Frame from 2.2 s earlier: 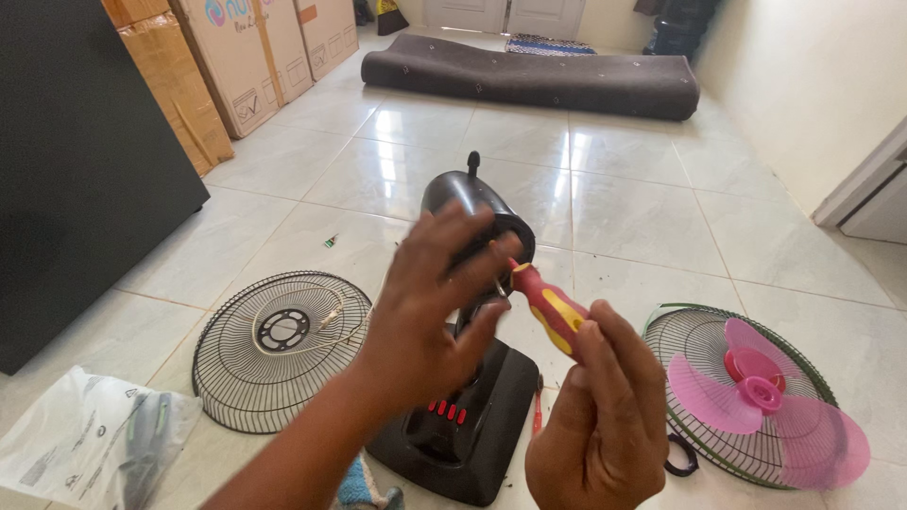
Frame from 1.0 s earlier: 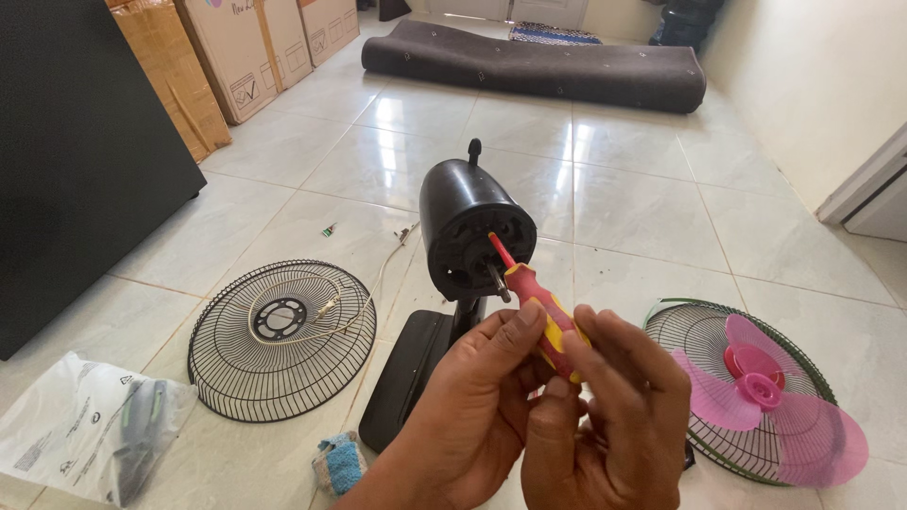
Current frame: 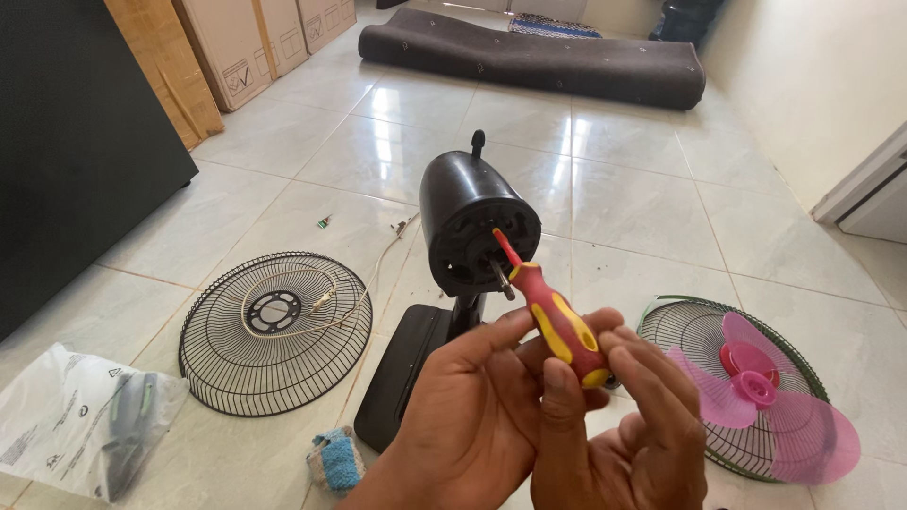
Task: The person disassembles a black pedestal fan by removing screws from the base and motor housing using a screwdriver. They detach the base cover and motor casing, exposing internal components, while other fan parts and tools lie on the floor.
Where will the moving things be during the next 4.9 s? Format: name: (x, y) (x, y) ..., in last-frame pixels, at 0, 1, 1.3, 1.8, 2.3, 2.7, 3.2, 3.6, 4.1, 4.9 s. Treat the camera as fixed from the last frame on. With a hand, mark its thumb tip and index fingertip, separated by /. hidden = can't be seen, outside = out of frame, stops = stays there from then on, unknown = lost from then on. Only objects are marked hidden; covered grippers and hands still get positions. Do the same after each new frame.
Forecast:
red and yellow screwdriver: (550, 307) (557, 325) (535, 336) (512, 322) (501, 317) (466, 322) (475, 329) (486, 327) stops
left hand: (511, 305)/(567, 307) (527, 326)/(580, 323) (426, 265)/(421, 259) (453, 205)/(470, 177) (455, 208)/(468, 182) stops
right hand: (553, 365)/(623, 349) (554, 366)/(612, 345) (538, 368)/(587, 344) (509, 356)/(558, 332) (522, 321)/(506, 315) (448, 354)/(471, 311) (458, 348)/(493, 332) (471, 346)/(509, 338) (477, 360)/(510, 330) (473, 353)/(515, 324)

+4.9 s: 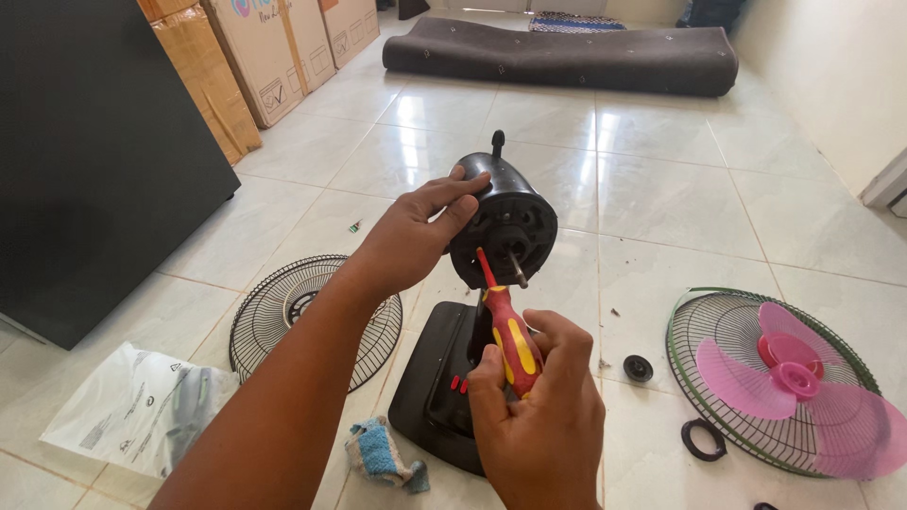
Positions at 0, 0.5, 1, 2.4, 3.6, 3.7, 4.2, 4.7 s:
red and yellow screwdriver: (507, 320) (511, 319) (514, 314) (520, 312) (529, 313) (531, 309) (514, 310) (523, 310)
right hand: (492, 345)/(534, 316) (498, 338)/(534, 319) (499, 338)/(530, 320) (522, 333)/(543, 322) (528, 351)/(574, 312) (541, 352)/(576, 308) (531, 342)/(543, 308) (523, 342)/(555, 314)

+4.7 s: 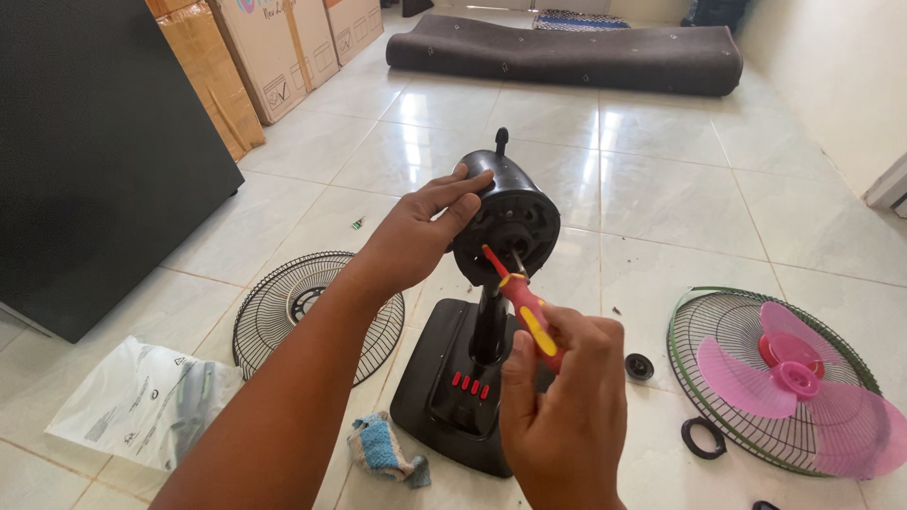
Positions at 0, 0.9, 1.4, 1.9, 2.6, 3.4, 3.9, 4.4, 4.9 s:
red and yellow screwdriver: (524, 303) (529, 304) (542, 309) (572, 285) (580, 287) (598, 279) (564, 288) (581, 282) (580, 281)
right hand: (524, 334)/(556, 307) (540, 330)/(562, 309) (541, 346)/(562, 315) (575, 324)/(598, 300) (579, 314)/(607, 299) (629, 290)/(643, 287) (557, 321)/(612, 291) (631, 309)/(630, 300) (605, 315)/(627, 282)

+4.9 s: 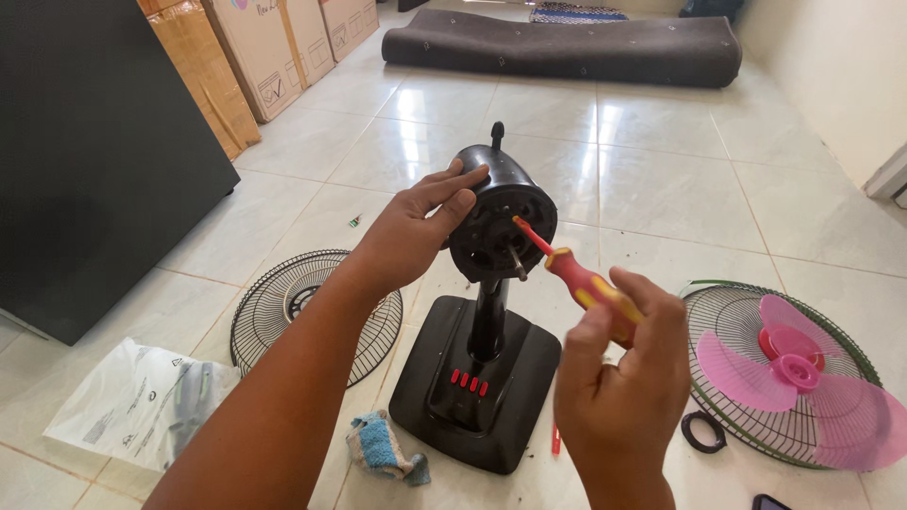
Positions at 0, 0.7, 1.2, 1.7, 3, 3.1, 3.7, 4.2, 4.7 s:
red and yellow screwdriver: (575, 276) (531, 300) (530, 300) (525, 304) (515, 305) (514, 317) (602, 297) (588, 295) (570, 302)
right hand: (600, 311)/(623, 277) (533, 331)/(550, 310) (531, 328)/(550, 309) (520, 331)/(541, 312) (509, 337)/(532, 313) (513, 343)/(538, 318) (605, 315)/(632, 309) (600, 315)/(614, 322) (594, 309)/(597, 327)

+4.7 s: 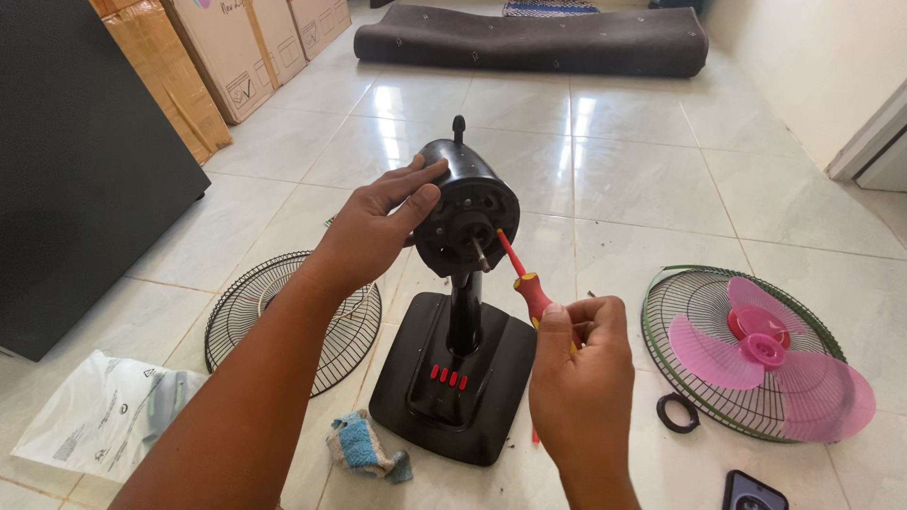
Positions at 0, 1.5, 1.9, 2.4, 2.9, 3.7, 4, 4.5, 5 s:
red and yellow screwdriver: (534, 295) (531, 278) (523, 304) (538, 297) (530, 299) (534, 302) (527, 292) (565, 321) (571, 400)
left hand: (436, 188)/(445, 168) (466, 199)/(479, 173) (467, 196)/(478, 172) (463, 192)/(478, 171) (464, 191)/(479, 170) (463, 189)/(476, 169) (463, 190)/(477, 170) (461, 190)/(476, 167) (381, 244)/(383, 252)
right hand: (556, 301)/(562, 318) (527, 289)/(542, 277) (517, 297)/(517, 311) (522, 297)/(551, 297) (512, 294)/(540, 310) (519, 305)/(545, 306) (535, 300)/(536, 344) (559, 328)/(577, 337) (564, 410)/(572, 422)

